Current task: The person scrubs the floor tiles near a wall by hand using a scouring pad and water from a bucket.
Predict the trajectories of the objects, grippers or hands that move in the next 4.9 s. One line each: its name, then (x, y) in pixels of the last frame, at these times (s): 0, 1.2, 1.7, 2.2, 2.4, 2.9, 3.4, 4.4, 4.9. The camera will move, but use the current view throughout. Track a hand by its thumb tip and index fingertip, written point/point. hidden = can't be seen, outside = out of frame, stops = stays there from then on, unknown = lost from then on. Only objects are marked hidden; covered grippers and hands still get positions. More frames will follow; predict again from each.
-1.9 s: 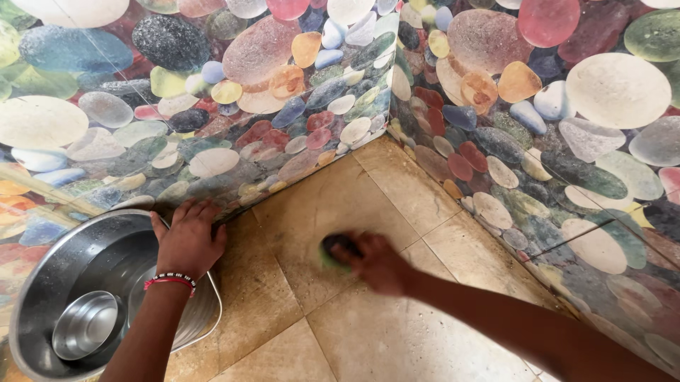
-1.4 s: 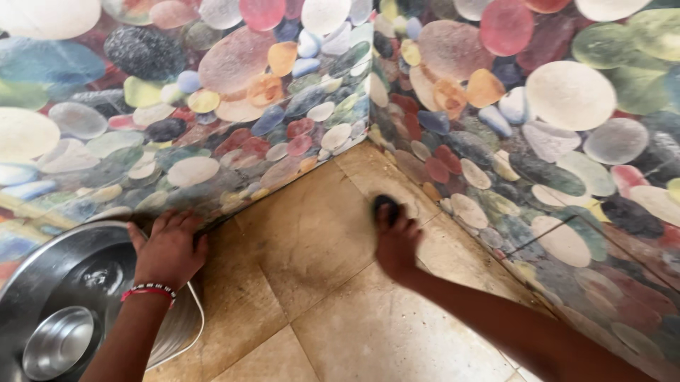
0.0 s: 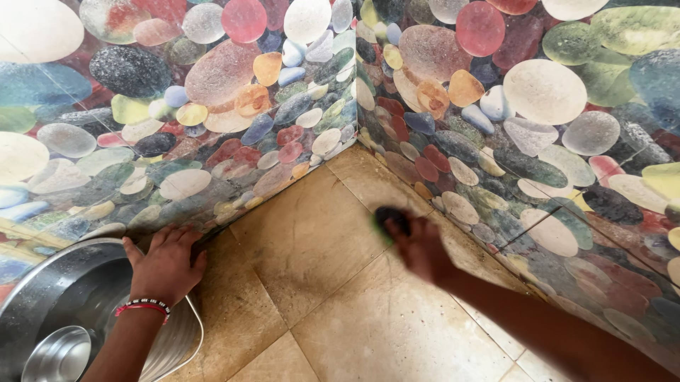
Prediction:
black scrub brush with green bristles: (391, 222) (396, 246) (384, 218) (381, 177) (381, 178) (350, 189) (300, 188) (266, 236) (350, 198)
right hand: (392, 245)/(384, 221) (391, 266)/(390, 250) (383, 246)/(375, 222) (374, 198)/(377, 175) (376, 198)/(379, 175) (360, 209)/(348, 187) (303, 215)/(296, 191) (283, 255)/(259, 238) (363, 221)/(347, 200)

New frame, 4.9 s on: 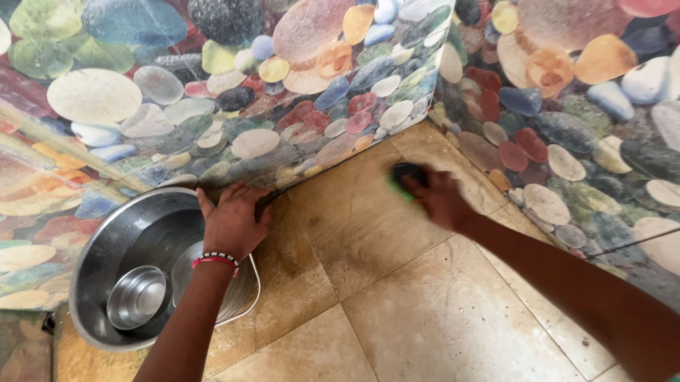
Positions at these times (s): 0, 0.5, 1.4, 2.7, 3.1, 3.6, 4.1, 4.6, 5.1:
black scrub brush with green bristles: (408, 177) (407, 235) (464, 208) (466, 215) (458, 208) (462, 183) (468, 186) (476, 195) (478, 208)
right hand: (418, 203)/(405, 179) (421, 265)/(408, 236) (467, 236)/(468, 207) (466, 242)/(467, 219) (457, 234)/(459, 210) (463, 207)/(463, 186) (464, 211)/(466, 189) (472, 220)/(473, 197) (477, 234)/(477, 210)

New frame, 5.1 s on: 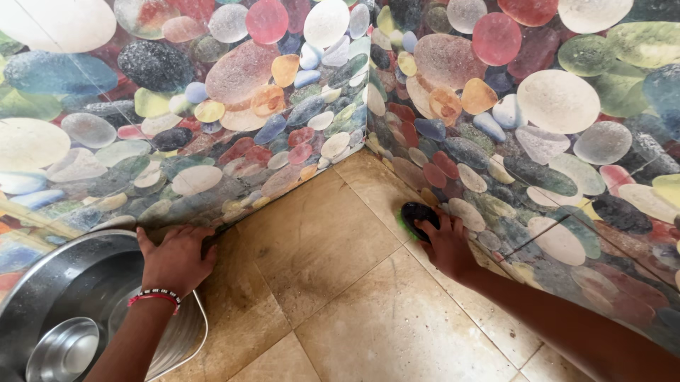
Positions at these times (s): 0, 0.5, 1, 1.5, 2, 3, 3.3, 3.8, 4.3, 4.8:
black scrub brush with green bristles: (419, 221) (410, 230) (403, 233) (404, 230) (403, 229) (392, 231) (403, 225) (395, 233) (388, 236) (381, 242)
right hand: (420, 245)/(418, 223) (413, 254)/(407, 234) (409, 258)/(401, 238) (410, 254)/(404, 235) (409, 253)/(404, 235) (398, 259)/(393, 242) (410, 250)/(402, 231) (403, 255)/(395, 239) (398, 262)/(388, 247) (394, 268)/(383, 253)

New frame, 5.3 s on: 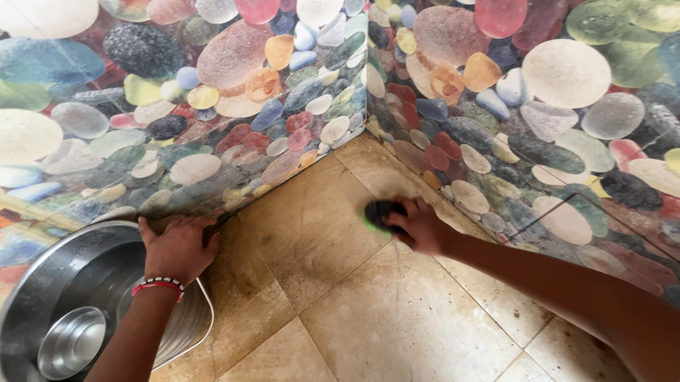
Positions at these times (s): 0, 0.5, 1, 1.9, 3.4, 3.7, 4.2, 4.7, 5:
black scrub brush with green bristles: (385, 215) (387, 213) (386, 207) (418, 218) (425, 201) (450, 224) (421, 231) (413, 225) (423, 214)
right hand: (395, 240)/(387, 223) (397, 238)/(389, 219) (390, 232)/(383, 213) (429, 242)/(421, 225) (421, 223)/(422, 201) (449, 248)/(450, 226) (425, 255)/(419, 235) (417, 251)/(414, 233) (428, 236)/(424, 218)

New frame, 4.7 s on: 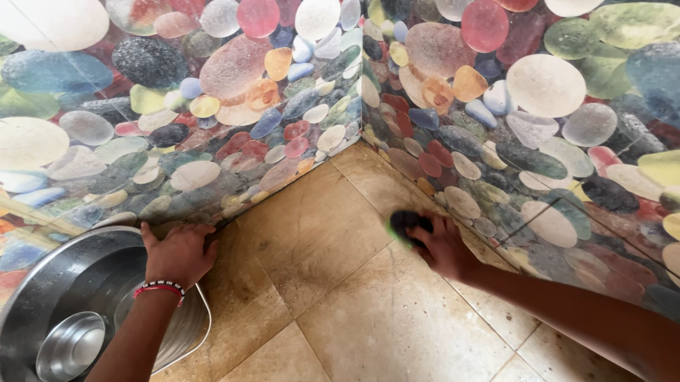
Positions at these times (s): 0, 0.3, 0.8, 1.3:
black scrub brush with green bristles: (410, 227) (420, 216) (417, 234) (412, 233)
right hand: (414, 252)/(411, 234) (425, 238)/(421, 220) (429, 256)/(416, 239) (420, 255)/(408, 238)

